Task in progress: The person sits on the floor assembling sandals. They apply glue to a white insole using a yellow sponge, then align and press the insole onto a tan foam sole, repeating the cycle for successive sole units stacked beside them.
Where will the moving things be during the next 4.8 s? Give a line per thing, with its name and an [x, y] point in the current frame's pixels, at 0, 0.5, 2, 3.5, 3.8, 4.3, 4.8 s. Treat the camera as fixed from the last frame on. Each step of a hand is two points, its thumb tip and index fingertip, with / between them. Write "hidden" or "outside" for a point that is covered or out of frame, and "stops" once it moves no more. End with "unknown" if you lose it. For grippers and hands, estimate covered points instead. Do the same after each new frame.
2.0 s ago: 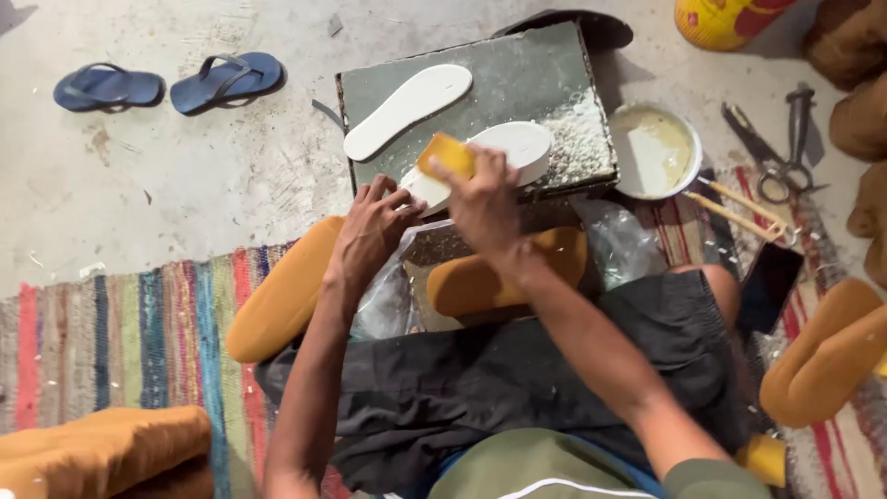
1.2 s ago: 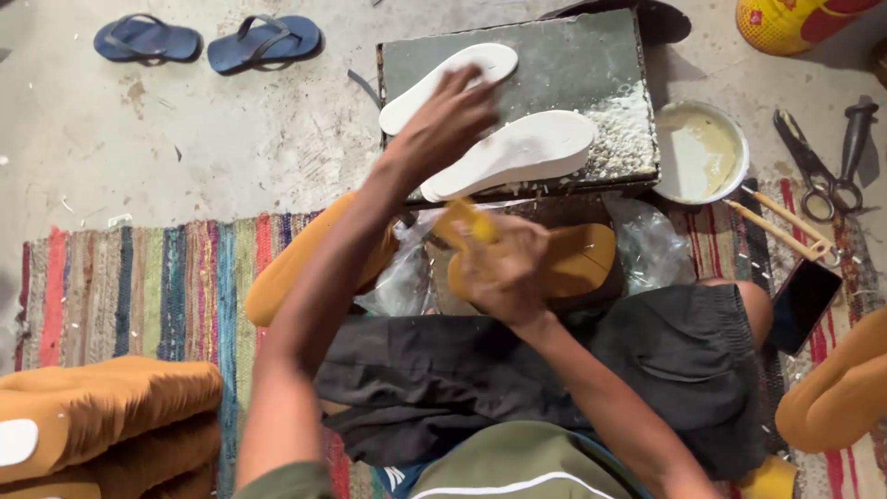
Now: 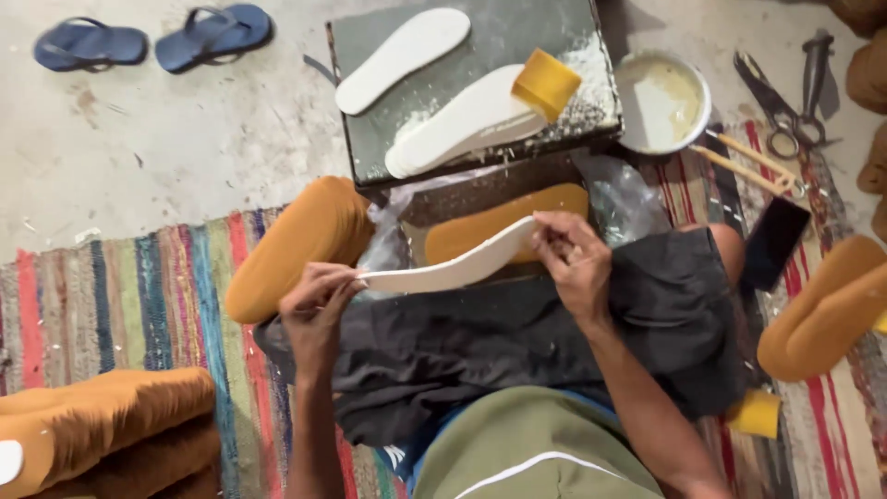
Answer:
white insole: [455, 270] [496, 233] [502, 238] [521, 229] hidden hidden hidden
tan foam sole: [291, 249] [291, 249] [291, 249] [498, 312] [513, 224] stops
left hand: [361, 288]/[358, 278] [422, 245]/[395, 224] [454, 265]/[465, 221] [442, 357]/[449, 337] [440, 238]/[437, 224] [427, 252]/[421, 239] [428, 246]/[425, 233]
right hand: [533, 239]/[537, 216] [565, 210]/[582, 190] [559, 267]/[518, 233] [533, 298]/[535, 291] [572, 202]/[576, 188] [564, 206]/[570, 194] [569, 200]/[578, 191]

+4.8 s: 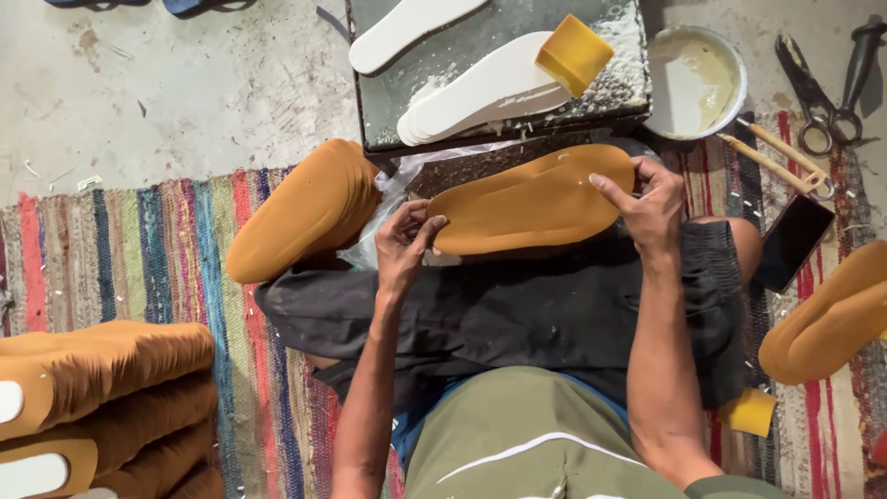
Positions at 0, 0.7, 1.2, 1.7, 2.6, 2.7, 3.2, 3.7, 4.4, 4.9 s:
yellow glue sponge: [574, 54] [574, 54] [574, 54] [610, 49] [710, 169] [710, 176] [707, 165] [582, 25] [700, 125] [740, 193]
stack of white insoles: [482, 90] [482, 90] [482, 90] [482, 90] [504, 71] [506, 71] [511, 62] [488, 63] [496, 61] [507, 54]
left hand: [440, 218]/[437, 204] [430, 217]/[426, 207] [439, 221]/[425, 209] [459, 148]/[432, 123] [543, 117]/outside [548, 104]/outside [454, 133]/[404, 10] [422, 124]/[382, 63] [441, 117]/[430, 17] [433, 91]/[428, 32]
right hand: [595, 178]/[605, 170] [581, 177]/[595, 170] [584, 184]/[598, 183] [608, 55]/[632, 26] [716, 182]/[706, 157] [712, 184]/[706, 158] [711, 182]/[709, 157] [594, 27]/[595, 18] [723, 133]/[728, 88] [742, 204]/[729, 161]

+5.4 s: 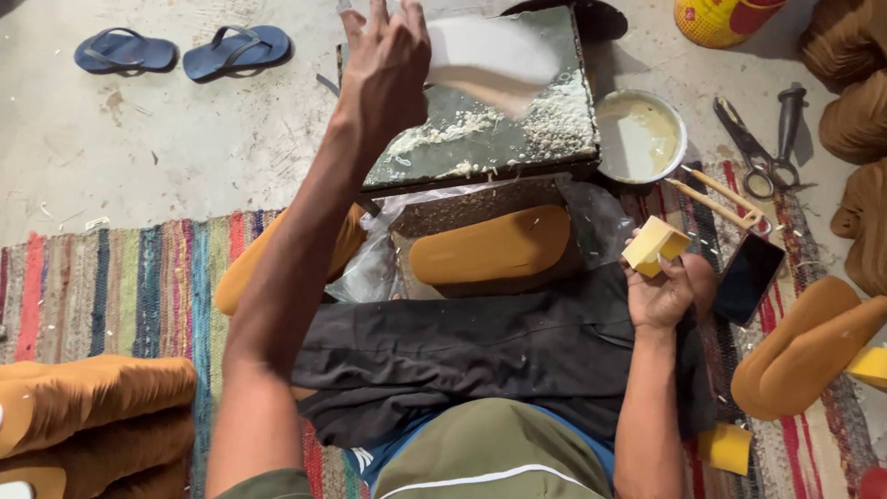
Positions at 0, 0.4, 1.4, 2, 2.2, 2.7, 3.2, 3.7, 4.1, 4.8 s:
yellow glue sponge: [654, 247] [646, 246] [651, 205] [637, 118] [522, 124] [477, 130] [459, 133] [488, 166] [576, 147] [508, 116]
white insole: hidden [471, 139] [468, 149] [464, 134] [463, 145] [444, 153] [439, 157] [475, 130] [478, 142] [355, 180]
stack of white insoles: [478, 53] [476, 148] [476, 153] [441, 142] stops
left hand: [402, 86]/[402, 10] [420, 185]/[412, 130] [425, 212]/[395, 117] [403, 207]/[395, 153] [401, 196]/[407, 185] [402, 195]/[409, 192] [500, 113]/[531, 62] [421, 165]/[439, 135] [412, 183]/[414, 172] [298, 229]/[289, 213]
right hand: [665, 260]/[656, 223] [656, 262]/[652, 231] [645, 224]/[669, 197] [635, 147]/[643, 121] [523, 149]/[535, 128] [481, 158]/[484, 144] [466, 168]/[467, 134] [474, 211]/[470, 173] [572, 174]/[574, 143] [498, 169]/[512, 132]

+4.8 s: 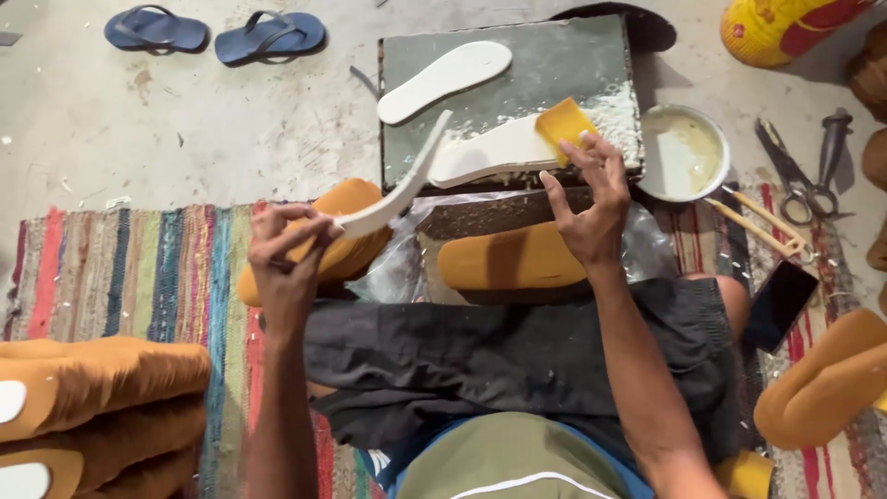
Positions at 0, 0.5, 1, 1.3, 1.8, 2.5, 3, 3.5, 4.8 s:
yellow glue sponge: [565, 129] [567, 147] stops
white insole: [403, 191] [504, 288] [518, 268] [514, 263] [518, 264] [525, 260] [525, 260] [525, 260] hidden
tan foam sole: [330, 219] [330, 219] [330, 219] [330, 219] [330, 219] [330, 219] [321, 241] [319, 242] [547, 271]
left hand: [338, 232]/[329, 216] [425, 282]/[415, 258] [449, 280]/[426, 252] [453, 271]/[433, 248] [457, 274]/[434, 253] [437, 274]/[430, 247] [295, 261]/[291, 266] [272, 269]/[260, 274] [472, 274]/[465, 259]
right hand: [545, 179]/[564, 141] [577, 280]/[586, 263] [580, 258]/[599, 243] [578, 257]/[572, 252] [566, 301]/[525, 263] [570, 295]/[559, 275] [498, 407]/[486, 401] [523, 369]/[510, 361] [617, 252]/[623, 251]

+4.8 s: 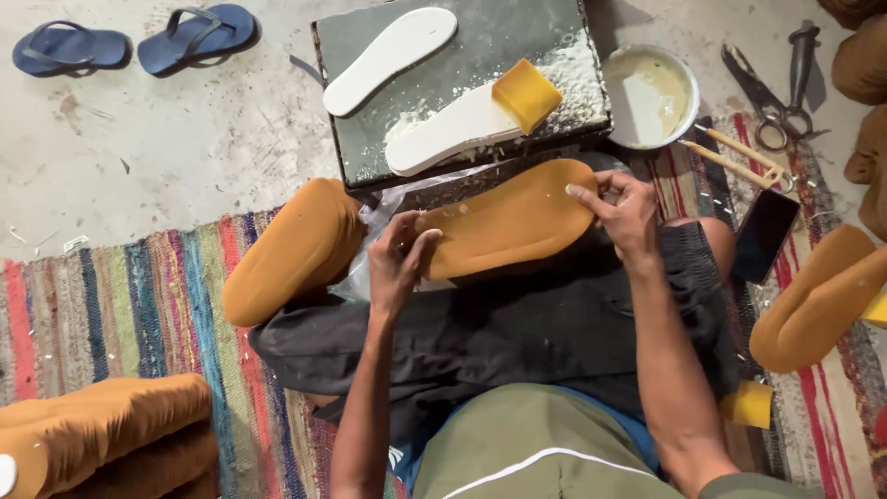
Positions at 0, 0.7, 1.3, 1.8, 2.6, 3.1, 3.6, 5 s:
yellow glue sponge: [525, 94] [525, 94] [525, 94] [670, 60] [472, 76] [510, 59] hidden [531, 83]
white insole: [459, 126] [459, 126] [459, 126] [464, 93] [457, 104] [455, 105] [491, 94] [416, 179]
left hand: [431, 235]/[422, 220] [423, 226]/[411, 217] [395, 179]/[381, 159] [398, 156]/[400, 139] [404, 151]/[412, 139] [403, 168]/[406, 155] [500, 65]/[558, 4] [321, 235]/[313, 215]
right hand: [577, 190]/[584, 188] [556, 194]/[569, 192] [573, 127]/[597, 129] [664, 92]/[691, 68] [482, 110]/[469, 82] [519, 95]/[504, 64] [416, 178]/[407, 149] [494, 126]/[502, 83]

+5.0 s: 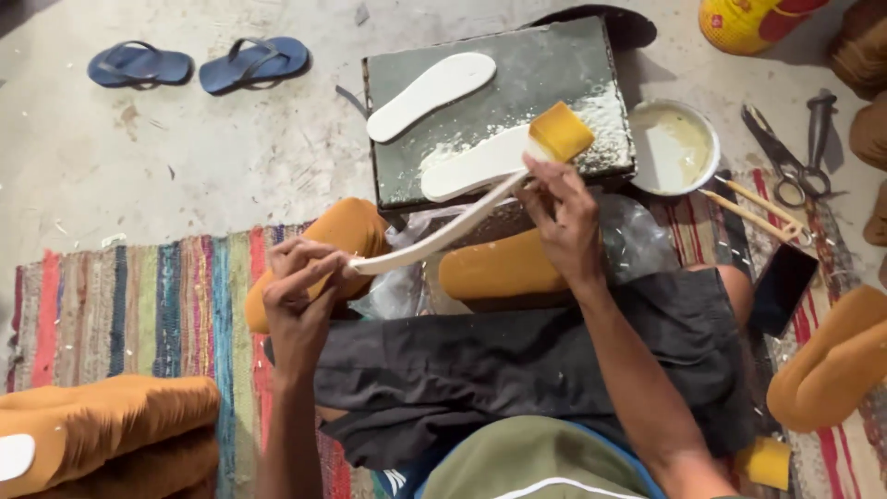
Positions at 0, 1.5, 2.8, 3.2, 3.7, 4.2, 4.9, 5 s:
white insole: [446, 233] [500, 260] [515, 262] stops
black cloth: [506, 367] [506, 367] [506, 367] [512, 384] [523, 409] [551, 461] [522, 386] [514, 379]
left hand: [352, 277]/[347, 258] [442, 276]/[421, 260] [359, 331]/[339, 313] [364, 341]/[347, 323] [365, 357]/[344, 333] [330, 388]/[301, 379] [371, 350]/[354, 315] [372, 343]/[353, 308]
right hand: [519, 189]/[529, 151] [558, 297]/[511, 262] [623, 282]/[625, 278] [591, 304]/[599, 301] [596, 329]/[613, 333] [632, 383]/[651, 391] [599, 306]/[616, 310] [591, 301]/[608, 300]

